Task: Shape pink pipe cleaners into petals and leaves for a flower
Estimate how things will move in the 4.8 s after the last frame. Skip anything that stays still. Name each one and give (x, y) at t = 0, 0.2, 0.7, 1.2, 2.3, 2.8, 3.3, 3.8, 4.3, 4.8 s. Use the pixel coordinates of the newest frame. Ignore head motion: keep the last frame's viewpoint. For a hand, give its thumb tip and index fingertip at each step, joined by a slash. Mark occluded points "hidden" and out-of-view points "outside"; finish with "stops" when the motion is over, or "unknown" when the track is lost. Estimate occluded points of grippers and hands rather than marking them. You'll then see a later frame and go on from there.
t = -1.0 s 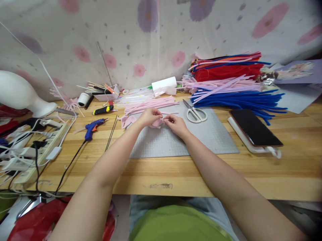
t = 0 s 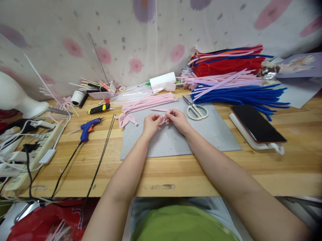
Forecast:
pink pipe cleaner petal: (164, 118) (163, 119) (164, 118) (164, 116) (157, 112) (156, 111) (158, 111) (158, 113) (164, 113) (162, 115)
right hand: (164, 113)/(167, 115) (165, 113)/(167, 115) (164, 113)/(167, 115) (166, 112)/(168, 114) (162, 115)/(165, 119) (162, 115)/(165, 118) (160, 116)/(159, 117) (160, 116)/(160, 117) (166, 113)/(168, 116) (162, 115)/(164, 117)

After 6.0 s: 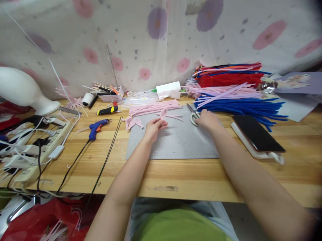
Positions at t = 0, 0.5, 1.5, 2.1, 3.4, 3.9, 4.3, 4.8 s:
white-handled scissors: (195, 114) (179, 121) (167, 127) (167, 126) (166, 124) (176, 121) (191, 118) (192, 118)
pink pipe cleaner petal: (164, 114) (152, 114) (146, 114) (146, 114) (145, 114) (143, 121) (145, 120) (148, 115)
left hand: (164, 119)/(163, 120) (153, 119)/(153, 120) (151, 117)/(150, 121) (151, 118)/(150, 121) (149, 117)/(151, 117) (149, 121)/(148, 117) (140, 124)/(144, 115) (150, 116)/(151, 112)
right hand: (196, 120)/(201, 115) (177, 130)/(184, 122) (166, 132)/(174, 128) (165, 131)/(173, 127) (166, 129)/(173, 125) (175, 126)/(182, 123) (193, 122)/(196, 117) (195, 120)/(195, 116)

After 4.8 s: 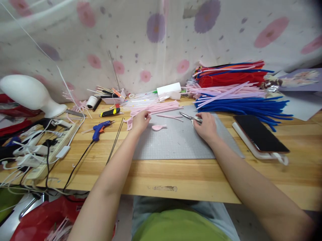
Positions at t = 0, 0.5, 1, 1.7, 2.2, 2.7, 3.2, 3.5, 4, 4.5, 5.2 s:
white-handled scissors: (192, 118) (198, 122) stops
pink pipe cleaner petal: (148, 116) (163, 120) (161, 125) (164, 125) (163, 124) (168, 121) (168, 120) (168, 120) (164, 125) stops
pink pipe cleaner petal: (157, 127) (157, 127) hidden hidden hidden (161, 128) (161, 126) (162, 127) (164, 132) stops
left hand: (150, 117)/(151, 113) (165, 124)/(163, 117) (161, 121)/(160, 121) (164, 124)/(166, 122) (160, 121)/(162, 121) (163, 128)/(163, 127) (161, 126)/(162, 123) (161, 126)/(163, 124) (162, 123)/(159, 117) (163, 123)/(162, 120) (161, 123)/(162, 123)
right hand: (195, 120)/(195, 116) (171, 120)/(167, 123) (170, 127)/(168, 126) (165, 126)/(168, 131) (166, 127)/(167, 131) (174, 122)/(176, 120) (166, 129)/(169, 132) (165, 130)/(167, 134) (170, 125)/(171, 126) (167, 125)/(168, 128) (165, 126)/(167, 130)

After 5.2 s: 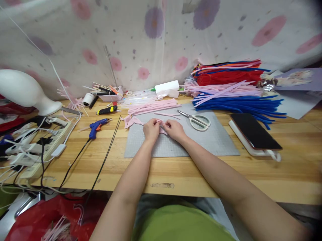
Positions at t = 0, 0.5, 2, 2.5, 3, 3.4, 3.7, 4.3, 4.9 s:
pink pipe cleaner petal: (160, 123) (161, 124) (147, 118) (148, 118) stops
pink pipe cleaner petal: (163, 131) (163, 131) (145, 121) (141, 120) (136, 118) stops
left hand: (159, 121)/(160, 122) (158, 119)/(159, 121) (148, 117)/(147, 117) (152, 120)/(153, 115) (159, 134)/(160, 127) (149, 119)/(146, 112) (148, 116)/(150, 116) (150, 118)/(150, 119) (151, 118)/(152, 120)
right hand: (163, 124)/(165, 128) (164, 127)/(166, 130) (167, 128)/(167, 129) (169, 125)/(167, 124) (156, 117)/(154, 113) (150, 116)/(149, 114) (147, 113)/(147, 114) (147, 115)/(146, 115) (147, 112)/(148, 115)

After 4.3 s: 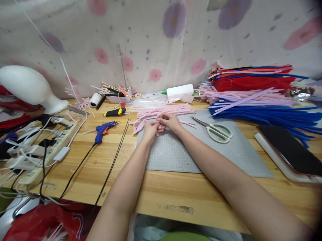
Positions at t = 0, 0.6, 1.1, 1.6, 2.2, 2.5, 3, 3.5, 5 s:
pink pipe cleaner: (186, 123) (186, 123) (177, 120) (177, 120) (182, 134) (176, 135) (176, 132) (174, 133) (179, 126)
left hand: (161, 124)/(162, 125) (162, 123)/(163, 125) (154, 119)/(151, 116) (169, 124)/(166, 116) (163, 126)/(168, 116) (165, 127)/(170, 118) (169, 126)/(170, 125) (175, 129)/(174, 130) (166, 117)/(167, 115)
right hand: (158, 119)/(157, 119) (159, 116)/(160, 119) (182, 122)/(183, 119) (178, 122)/(179, 123) (183, 123)/(185, 124) (181, 138)/(180, 142) (180, 118)/(181, 121) (174, 122)/(177, 126) (189, 117)/(194, 122)

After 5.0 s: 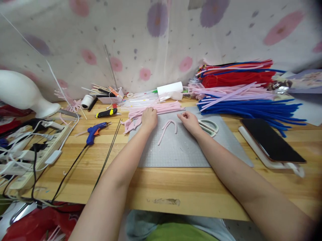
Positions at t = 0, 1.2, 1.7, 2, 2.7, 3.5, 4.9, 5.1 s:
pink pipe cleaner: (164, 112) (171, 111) (167, 118) (170, 124) (172, 124) (169, 118) (176, 125) (176, 125)
left hand: (156, 115)/(157, 114) (163, 118)/(166, 121) (165, 121)/(166, 123) (172, 126)/(172, 124) (176, 134)/(176, 132) (173, 131)/(172, 129) (177, 138)/(173, 136) (176, 139)/(173, 137)
right hand: (178, 115)/(182, 119) (181, 105)/(179, 108) (168, 111)/(166, 115) (167, 113)/(164, 115) (171, 110)/(170, 112) (170, 119)/(166, 118) (179, 110)/(179, 112) (180, 110)/(179, 113)

